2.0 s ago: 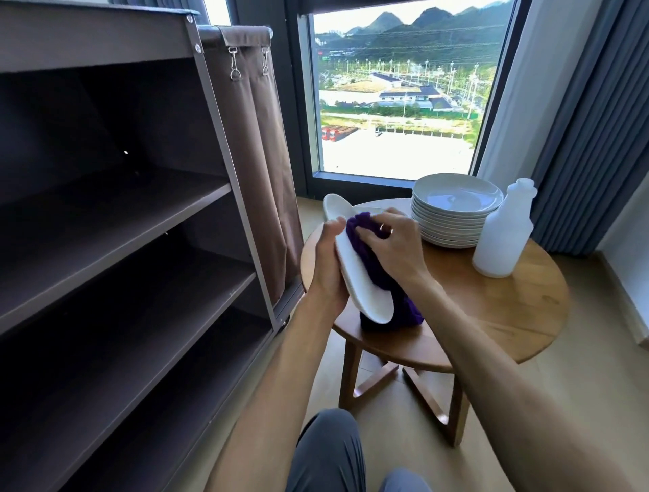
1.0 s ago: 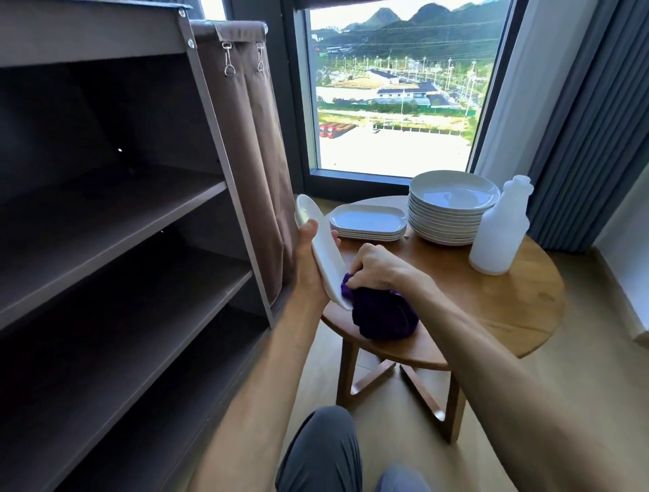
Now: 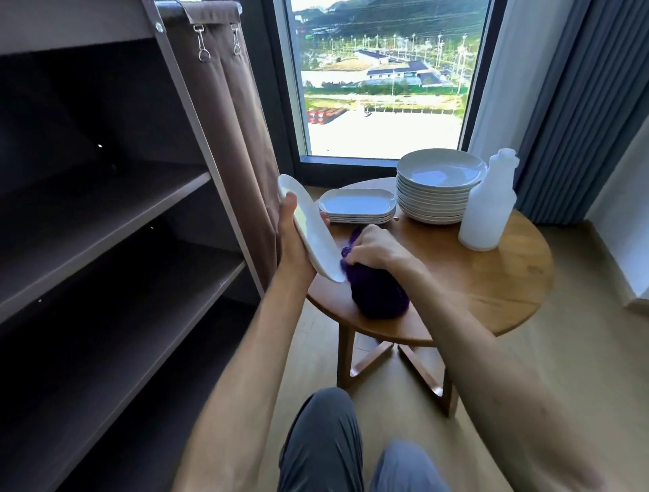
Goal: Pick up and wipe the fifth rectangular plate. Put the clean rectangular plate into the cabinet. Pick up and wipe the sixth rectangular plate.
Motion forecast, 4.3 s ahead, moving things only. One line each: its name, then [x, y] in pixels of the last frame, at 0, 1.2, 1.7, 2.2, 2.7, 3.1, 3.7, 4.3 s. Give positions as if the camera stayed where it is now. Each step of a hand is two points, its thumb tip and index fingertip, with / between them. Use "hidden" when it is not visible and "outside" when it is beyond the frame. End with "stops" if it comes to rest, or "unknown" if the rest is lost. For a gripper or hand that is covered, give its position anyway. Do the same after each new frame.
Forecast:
white rectangular plate: [312, 229] outside outside outside outside outside outside hidden
purple cloth: [376, 281] [406, 266] stops
left hand: [303, 190]/[314, 208] [2, 264]/outside outside outside outside outside outside [328, 276]/[317, 258]
right hand: [349, 263]/[356, 263] [82, 194]/[80, 202] outside outside outside outside [115, 229]/[103, 222] [358, 263]/[370, 254]

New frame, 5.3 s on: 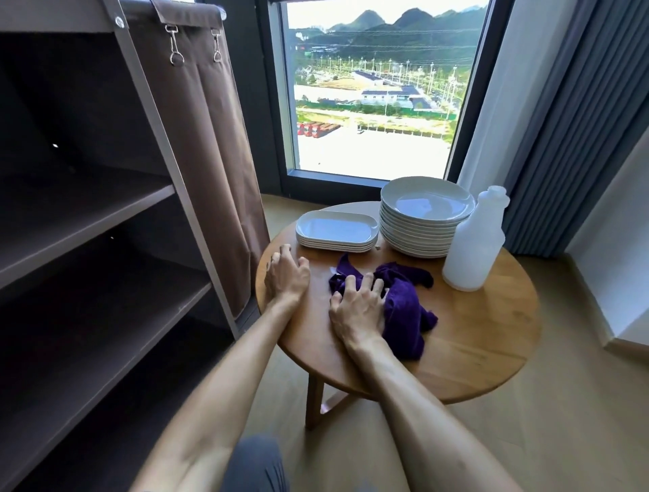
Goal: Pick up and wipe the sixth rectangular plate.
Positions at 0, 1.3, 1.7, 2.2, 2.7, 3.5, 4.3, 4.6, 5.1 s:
white rectangular plate: [337, 228] [292, 254] [298, 282] [297, 286] [290, 254] [305, 246] [290, 252] [283, 244] [281, 278]
purple cloth: [393, 304] [393, 304] [385, 279] [322, 264] [340, 246] [321, 295] [342, 310] [321, 306] [300, 273]
left hand: [302, 257]/[289, 249] [253, 256]/[271, 252] [250, 277]/[274, 277] [242, 256]/[280, 253] [248, 251]/[277, 242] [251, 238]/[291, 237] [244, 249]/[272, 248] [239, 254]/[281, 252] [229, 272]/[263, 266]
right hand: [339, 294]/[352, 283] [366, 279]/[379, 249] [391, 257]/[402, 259] [257, 285]/[256, 251] [272, 240]/[274, 229] [259, 256]/[246, 255] [307, 276]/[314, 276] [255, 288]/[245, 285] [257, 266]/[242, 264]

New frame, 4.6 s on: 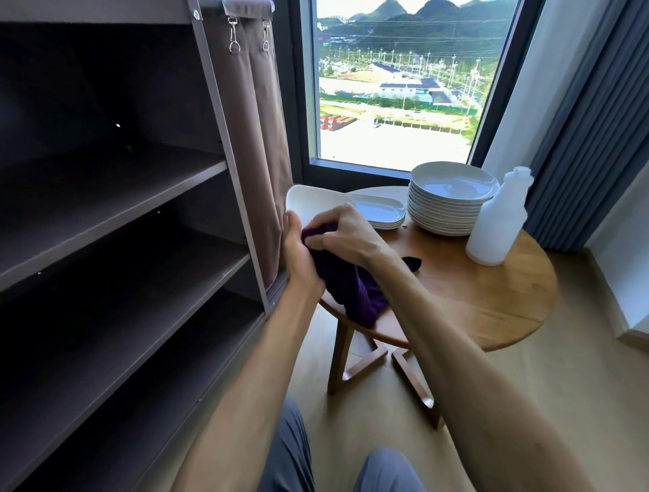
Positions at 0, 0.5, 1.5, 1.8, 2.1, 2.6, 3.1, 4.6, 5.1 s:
white rectangular plate: [322, 215] [317, 247] [313, 213] [295, 202] [332, 229] [335, 242] [322, 258] hidden hidden
purple cloth: [350, 276] [331, 247] [362, 216] [351, 218] [374, 223] [391, 224] [358, 225] hidden hidden
left hand: [295, 214]/[328, 216] [284, 232]/[309, 230] [255, 208]/[280, 202] [307, 220]/[298, 216] [314, 227]/[317, 222] [315, 221]/[319, 216] [318, 197]/[322, 210] unknown
right hand: [311, 241]/[303, 239] [311, 225]/[298, 223] [347, 221]/[356, 213] [327, 223]/[335, 219] [344, 224]/[344, 221] [359, 222]/[362, 219] [340, 242]/[341, 219] unknown

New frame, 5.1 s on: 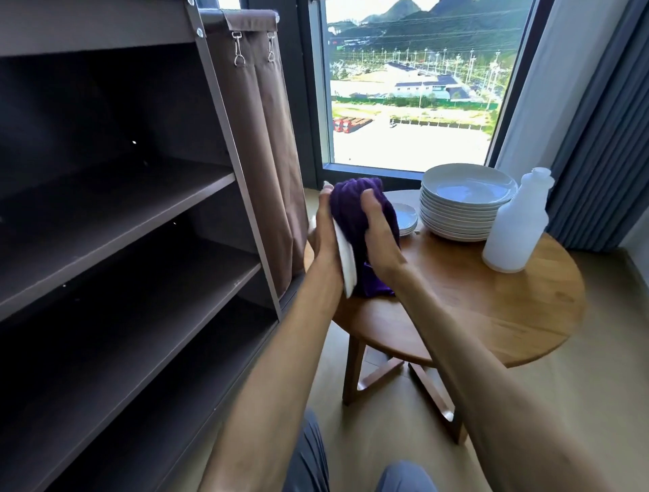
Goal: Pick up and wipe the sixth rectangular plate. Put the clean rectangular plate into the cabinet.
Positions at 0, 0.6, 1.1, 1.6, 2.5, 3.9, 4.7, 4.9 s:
white rectangular plate: hidden [339, 223] [335, 212] [324, 213] [121, 187] outside outside hidden
purple cloth: hidden [371, 245] [382, 278] [404, 287] stops

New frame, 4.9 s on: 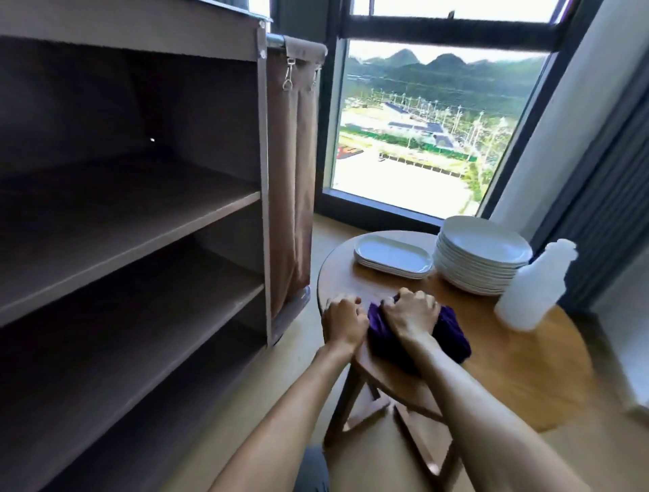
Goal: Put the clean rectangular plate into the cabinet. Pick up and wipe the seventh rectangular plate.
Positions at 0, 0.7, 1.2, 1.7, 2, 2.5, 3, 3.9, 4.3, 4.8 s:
white rectangular plate: [393, 254] [385, 256] [369, 258] [353, 299] [361, 316] [361, 300] [365, 269] [389, 273] [390, 262] [399, 253]
purple cloth: [420, 333] [420, 333] [420, 333] [420, 333] [420, 333] [433, 340] [431, 334] [385, 289] [400, 266] [398, 275]
left hand: [358, 309]/[360, 301] [369, 251]/[361, 250] [359, 269]/[364, 257] [338, 317]/[335, 304] [339, 325]/[342, 316] [334, 306]/[349, 301] [349, 285]/[363, 279] [373, 289]/[385, 280] [376, 266]/[370, 245] [387, 247]/[392, 254]
right hand: [390, 301]/[400, 304] [404, 295]/[409, 297] [413, 286]/[410, 291] [414, 309]/[424, 305] [429, 310]/[430, 309] [428, 312]/[435, 305] [435, 305]/[444, 303] [390, 282]/[427, 286] [424, 257]/[431, 259] [387, 261]/[391, 262]

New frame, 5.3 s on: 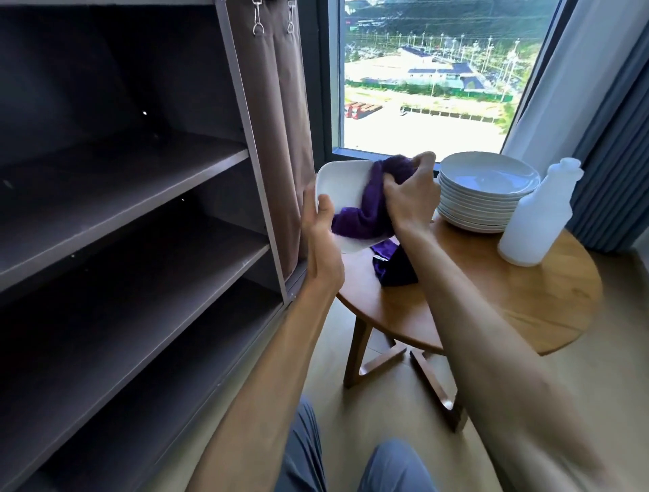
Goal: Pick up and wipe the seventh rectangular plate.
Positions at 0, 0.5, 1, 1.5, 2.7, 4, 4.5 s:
white rectangular plate: [357, 203] [357, 199] [354, 215] [356, 209] [366, 232] [366, 247] [393, 246]
purple cloth: [380, 213] [376, 241] [390, 229] [372, 259] [389, 252] [420, 254] [426, 255]
left hand: [327, 194]/[327, 181] [352, 189]/[379, 204] [324, 213]/[329, 205] [328, 187]/[361, 215] [338, 201]/[354, 191] [375, 212]/[373, 216] [373, 216]/[383, 211]
right hand: [387, 170]/[404, 168] [344, 211]/[346, 211] [384, 190]/[394, 194] [339, 231]/[345, 227] [353, 204]/[374, 205] [388, 198]/[394, 198] [407, 196]/[409, 203]

